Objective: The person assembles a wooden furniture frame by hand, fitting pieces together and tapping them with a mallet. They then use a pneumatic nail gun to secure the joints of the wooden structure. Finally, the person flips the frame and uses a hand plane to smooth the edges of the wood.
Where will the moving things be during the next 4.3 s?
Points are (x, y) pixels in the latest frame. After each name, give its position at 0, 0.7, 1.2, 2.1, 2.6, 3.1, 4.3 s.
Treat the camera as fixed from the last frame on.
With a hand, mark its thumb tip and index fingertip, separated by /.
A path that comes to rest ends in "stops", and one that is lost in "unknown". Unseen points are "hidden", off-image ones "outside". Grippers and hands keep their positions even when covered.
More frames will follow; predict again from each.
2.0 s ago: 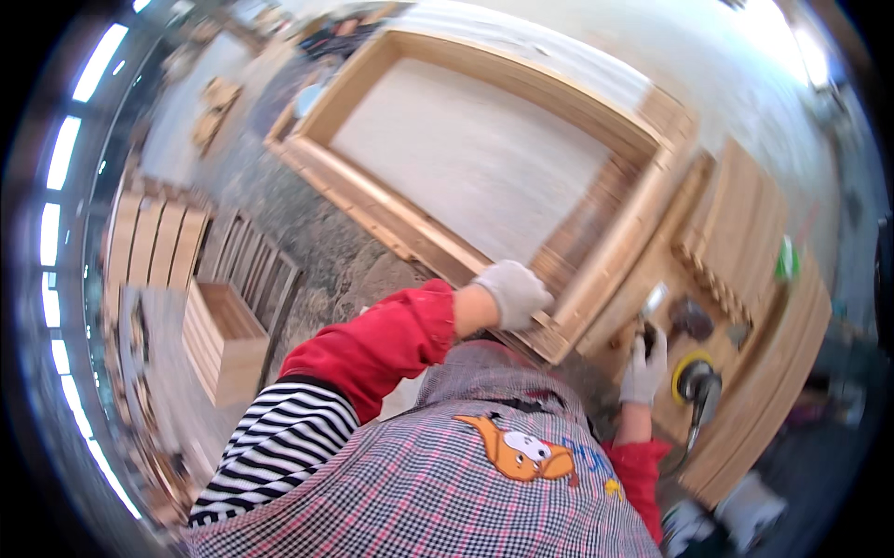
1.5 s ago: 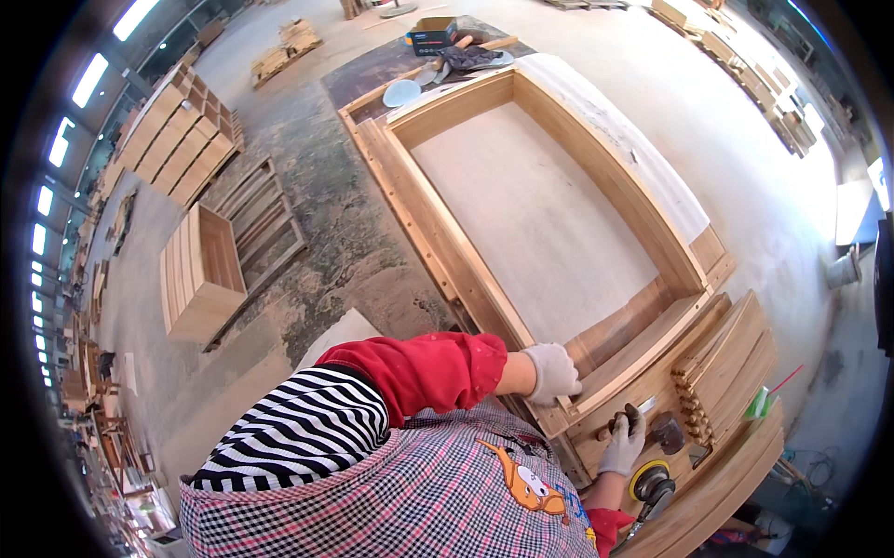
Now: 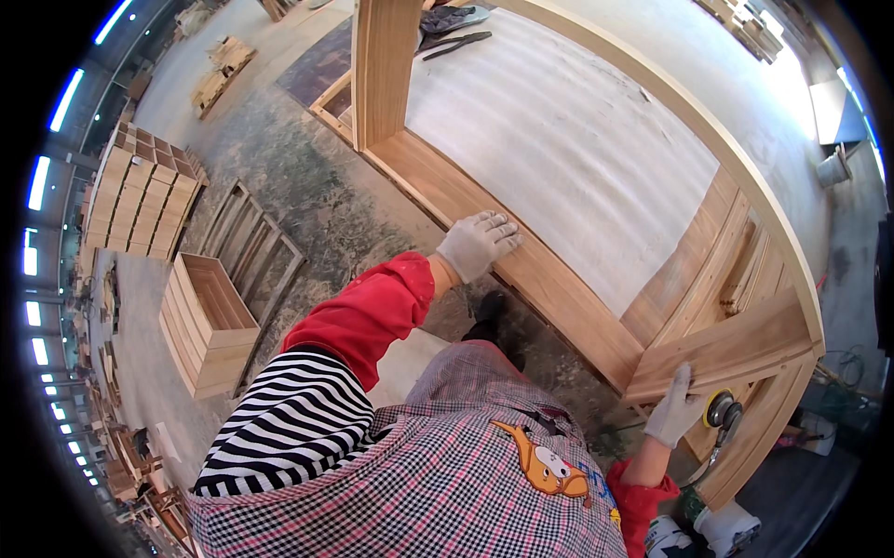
rectangular wooden frame: (587, 209) (652, 208) (617, 223) (601, 203) (570, 197) (564, 174) (527, 159)
metal scraper with wooden handle: hidden hidden hidden (651, 376) (658, 358) (664, 360) (691, 363)
left hand: (496, 249)/(518, 237) (512, 277)/(538, 239) (536, 290)/(551, 244) (567, 256)/(555, 233) (565, 257)/(554, 237) (590, 259)/(584, 232) (296, 108)/(310, 97)
right hand: (683, 369)/(693, 363) (694, 379)/(699, 372) (676, 368)/(695, 352) (649, 394)/(642, 387) (660, 373)/(649, 367) (667, 371)/(658, 364) (686, 362)/(697, 367)

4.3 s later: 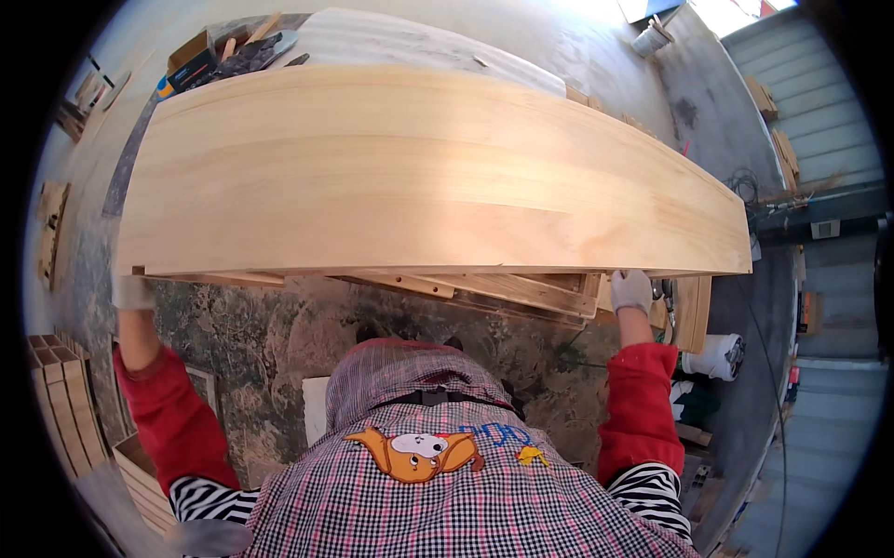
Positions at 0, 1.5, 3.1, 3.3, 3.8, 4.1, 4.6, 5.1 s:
rectangular wooden frame: (426, 181) (281, 210) (257, 213) (253, 212) (257, 208) (252, 208) (276, 212) (344, 200)
metal scraper with wooden handle: (623, 273) (337, 243) (337, 238) (342, 261) (354, 241) (350, 245) (350, 239) (327, 251)
left hand: (149, 234)/(156, 213) (151, 145)/(183, 85) (191, 236)/(153, 136) (180, 231)/(153, 138) (179, 224)/(155, 141) (157, 211)/(158, 125) (156, 202)/(162, 121) (170, 143)/(190, 93)
right hand: (620, 275)/(629, 273) (357, 263)/(350, 241) (357, 268)/(351, 248) (363, 276)/(357, 255) (360, 267)/(354, 246) (363, 273)/(357, 253) (356, 266)/(352, 242) (349, 279)/(342, 254)

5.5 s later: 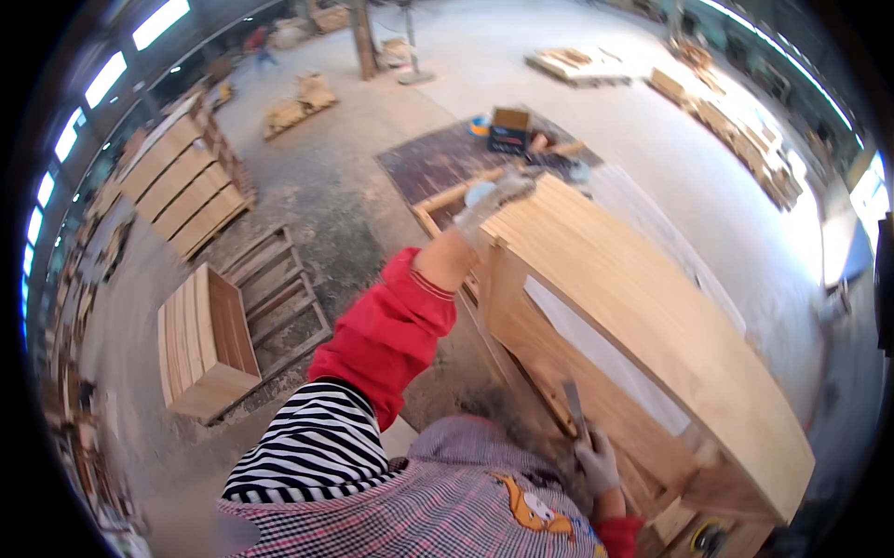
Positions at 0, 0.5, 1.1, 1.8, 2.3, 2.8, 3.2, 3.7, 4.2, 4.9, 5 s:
rectangular wooden frame: (636, 342) (642, 341) (660, 390) (682, 362) (679, 411) (611, 467) (647, 401) (662, 375) (658, 380) stops
metal scraper with wooden handle: (578, 414) (641, 478) (691, 527) (749, 513) (795, 494) (821, 497) (759, 517) (685, 526) (695, 493) (708, 493) (708, 493)
left hand: (520, 198)/(541, 178) (446, 283)/(461, 285) (425, 253)/(444, 258) (468, 230)/(485, 240) (406, 249)/(429, 254) (399, 274)/(429, 269) (488, 218)/(517, 212) (506, 186)/(517, 184) (524, 225)/(519, 210) (524, 230)/(523, 226) (525, 228)/(524, 226)
right hand: (577, 444)/(579, 433) (682, 490)/(684, 484) (711, 517)/(709, 516) (738, 490)/(736, 486) (782, 495)/(775, 486) (766, 539)/(761, 533) (783, 464)/(772, 465) (685, 527)/(678, 529) (703, 486)/(693, 487) (706, 482)/(710, 485) (706, 482)/(709, 486)

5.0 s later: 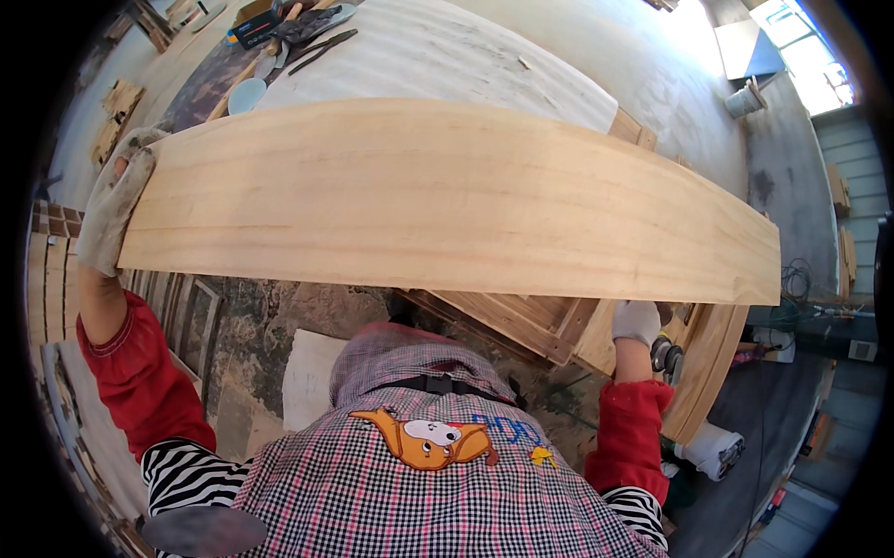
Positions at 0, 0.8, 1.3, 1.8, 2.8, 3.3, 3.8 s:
rectangular wooden frame: (447, 202) (320, 213) (308, 232) (348, 216) (494, 187) (452, 192) (422, 190)
metal scraper with wooden handle: (632, 306) (637, 306) (333, 233) (345, 307) (637, 345) hidden hidden
left hand: (145, 158)/(165, 147) (168, 149)/(180, 148) (170, 146)/(184, 141) (173, 140)/(187, 129) (102, 231)/(116, 204) (143, 234)/(152, 200) (137, 264)/(135, 210)
right hand: (622, 294)/(630, 297) (642, 319)/(646, 297) (361, 262)/(355, 237) (377, 323)/(362, 300) (621, 357)/(639, 351) (646, 356)/(661, 349) (743, 274)/(747, 244)

